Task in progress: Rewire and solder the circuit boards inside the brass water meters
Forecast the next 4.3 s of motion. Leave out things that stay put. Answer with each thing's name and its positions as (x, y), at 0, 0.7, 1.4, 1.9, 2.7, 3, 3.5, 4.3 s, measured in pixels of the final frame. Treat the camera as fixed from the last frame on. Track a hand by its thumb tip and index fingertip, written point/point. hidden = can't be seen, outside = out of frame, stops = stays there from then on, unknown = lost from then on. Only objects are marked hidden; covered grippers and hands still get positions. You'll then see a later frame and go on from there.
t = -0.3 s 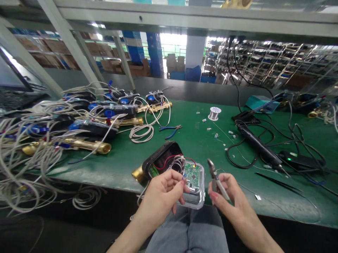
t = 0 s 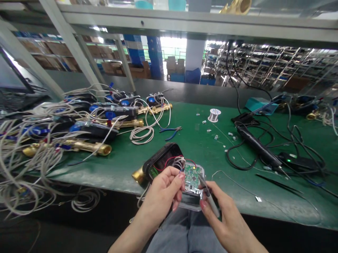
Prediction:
green and grey handled wire cutters: (208, 193) (195, 193) (191, 194) (182, 195) (206, 184) (196, 191) (193, 191) (183, 196)
left hand: (188, 174)/(183, 181) (182, 172)/(180, 183) (181, 173)/(179, 190) (169, 171)/(168, 188) (178, 174)/(185, 185) (177, 176)/(180, 194) (176, 177)/(177, 195) (171, 173)/(172, 188)
right hand: (203, 202)/(199, 187) (192, 201)/(186, 191) (186, 206)/(182, 195) (179, 198)/(181, 189) (200, 193)/(197, 182) (194, 200)/(187, 193) (191, 201)/(180, 186) (175, 204)/(174, 197)

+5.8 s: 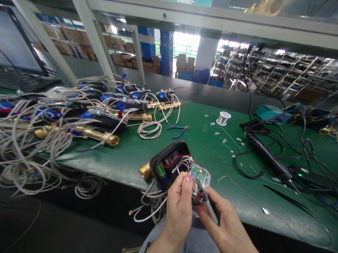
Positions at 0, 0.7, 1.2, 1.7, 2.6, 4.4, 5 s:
green and grey handled wire cutters: (204, 198) (195, 199) (195, 196) (240, 197) (240, 176) (239, 170) (239, 170)
brass water meter with black housing: (168, 162) (168, 162) (168, 162) (168, 162) (168, 162) (186, 168) (185, 160)
clear cover with circuit board: (200, 178) (200, 178) (200, 178) (200, 178) (200, 178) (200, 144) (191, 139)
left hand: (189, 176)/(190, 192) (186, 172)/(185, 190) (186, 171)/(186, 188) (178, 172)/(180, 190) (161, 193)/(170, 191) (176, 174)/(176, 145) (169, 143)/(167, 134)
right hand: (200, 210)/(193, 199) (186, 207)/(185, 199) (183, 206)/(186, 199) (220, 189)/(226, 188) (233, 185)/(236, 168) (197, 132)/(196, 142) (221, 148)/(222, 146)

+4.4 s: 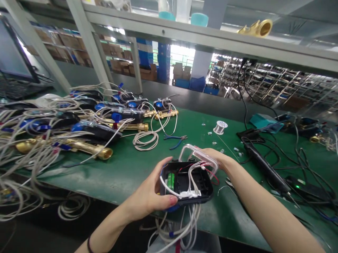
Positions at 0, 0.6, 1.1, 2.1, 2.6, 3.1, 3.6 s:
brass water meter with black housing: (185, 184) (184, 175) (191, 176) (195, 174) (191, 180) (184, 183) (185, 179)
clear cover with circuit board: (199, 157) (190, 153) (185, 151) (169, 192) (184, 154) (181, 161) (181, 161)
left hand: (176, 197)/(174, 160) (167, 158)/(165, 148) (207, 171)/(201, 171) (172, 172)/(158, 179) (176, 154)/(173, 152) (152, 179)/(149, 164) (176, 209)/(185, 198)
right hand: (195, 144)/(195, 155) (220, 162)/(221, 159) (195, 200)/(189, 196) (204, 179)/(203, 174) (196, 182)/(192, 178) (185, 187)/(184, 177) (220, 162)/(217, 157)

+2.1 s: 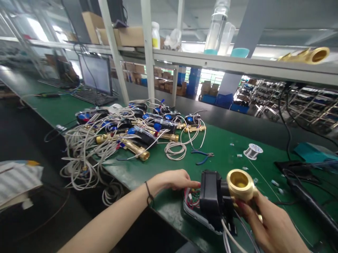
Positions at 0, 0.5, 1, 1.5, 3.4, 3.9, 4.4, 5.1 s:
brass water meter with black housing: (224, 197) (220, 202) (213, 203) (213, 199) (222, 198) (222, 199) (221, 199) (218, 197)
clear cover with circuit board: (195, 207) (213, 171) (210, 178) stops
black electric screwdriver: (312, 204) (312, 204) (312, 204) (312, 204) hidden (229, 208) (231, 207) (233, 206)
left hand: (200, 187)/(186, 190) (205, 169)/(202, 166) (182, 188)/(181, 173) (202, 229)/(214, 220) (216, 224)/(224, 240) (217, 226)/(226, 240) (218, 224)/(224, 243) (211, 217)/(214, 216)
right hand: (239, 205)/(237, 199) (229, 206)/(223, 200) (215, 208)/(213, 196) (258, 192)/(252, 185) unknown

